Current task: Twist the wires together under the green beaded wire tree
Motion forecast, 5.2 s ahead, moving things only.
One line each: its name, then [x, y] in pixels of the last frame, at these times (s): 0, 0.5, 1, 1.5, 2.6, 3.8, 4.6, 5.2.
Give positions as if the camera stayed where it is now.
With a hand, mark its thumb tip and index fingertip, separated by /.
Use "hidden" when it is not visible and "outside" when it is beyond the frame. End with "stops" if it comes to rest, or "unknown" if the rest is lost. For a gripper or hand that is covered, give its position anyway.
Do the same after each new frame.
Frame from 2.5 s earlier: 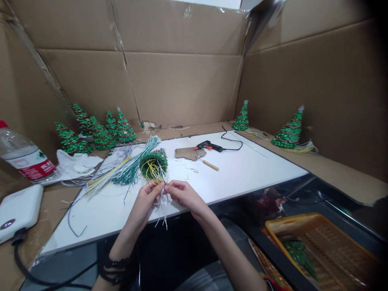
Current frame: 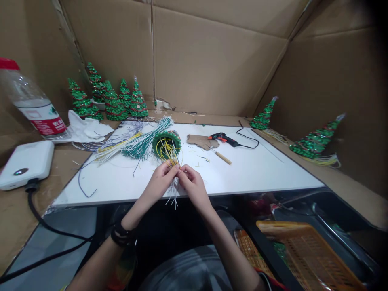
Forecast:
left hand: [180, 166]/[179, 169] [178, 164]/[172, 171] [178, 165]/[175, 171] [172, 157]/[173, 169] [178, 163]/[171, 166] [180, 163]/[179, 167] stops
right hand: [178, 170]/[180, 178] [176, 169]/[177, 177] [177, 169]/[176, 171] [180, 166]/[180, 172] [180, 167]/[179, 173] [177, 169]/[176, 176] [180, 168]/[176, 177] [178, 172]/[178, 181]

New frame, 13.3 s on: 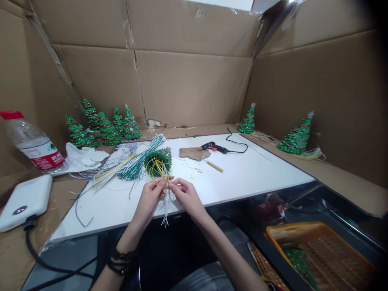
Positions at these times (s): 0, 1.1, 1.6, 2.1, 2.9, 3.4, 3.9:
left hand: [169, 178]/[173, 181] [169, 177]/[173, 177] [169, 177]/[173, 177] [169, 177]/[174, 177] [169, 178]/[174, 179] [171, 181]/[176, 189] [157, 175]/[168, 183]

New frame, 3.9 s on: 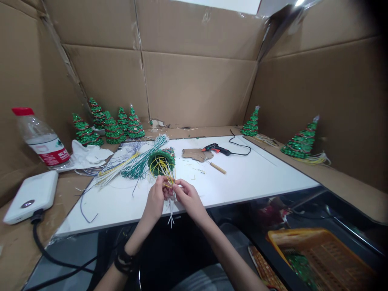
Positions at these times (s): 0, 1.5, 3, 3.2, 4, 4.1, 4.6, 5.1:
left hand: [160, 174]/[171, 183] [170, 178]/[171, 180] [171, 178]/[170, 178] [170, 177]/[169, 177] [167, 176]/[166, 177] [167, 176]/[166, 177] [172, 178]/[169, 180] [173, 178]/[170, 180]

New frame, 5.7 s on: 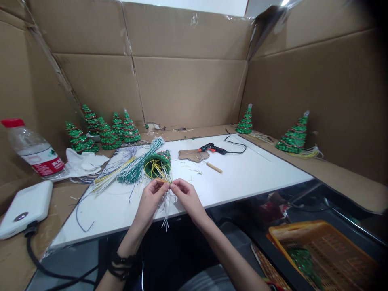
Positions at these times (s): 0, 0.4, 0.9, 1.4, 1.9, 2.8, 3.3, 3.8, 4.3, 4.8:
left hand: [170, 184]/[167, 185] [172, 184]/[168, 185] [171, 185]/[166, 187] [169, 183]/[170, 185] [156, 176]/[158, 183] [158, 177]/[158, 188] [166, 179]/[164, 189] [166, 179]/[163, 188] [137, 176]/[137, 178] [146, 176]/[150, 179]
right hand: [170, 185]/[172, 191] [171, 185]/[173, 192] [170, 186]/[175, 193] [174, 182]/[176, 189] [175, 181]/[178, 188] [173, 184]/[175, 190] [171, 180]/[172, 185] [164, 173]/[165, 179] [167, 175]/[169, 182] [163, 185]/[166, 192]

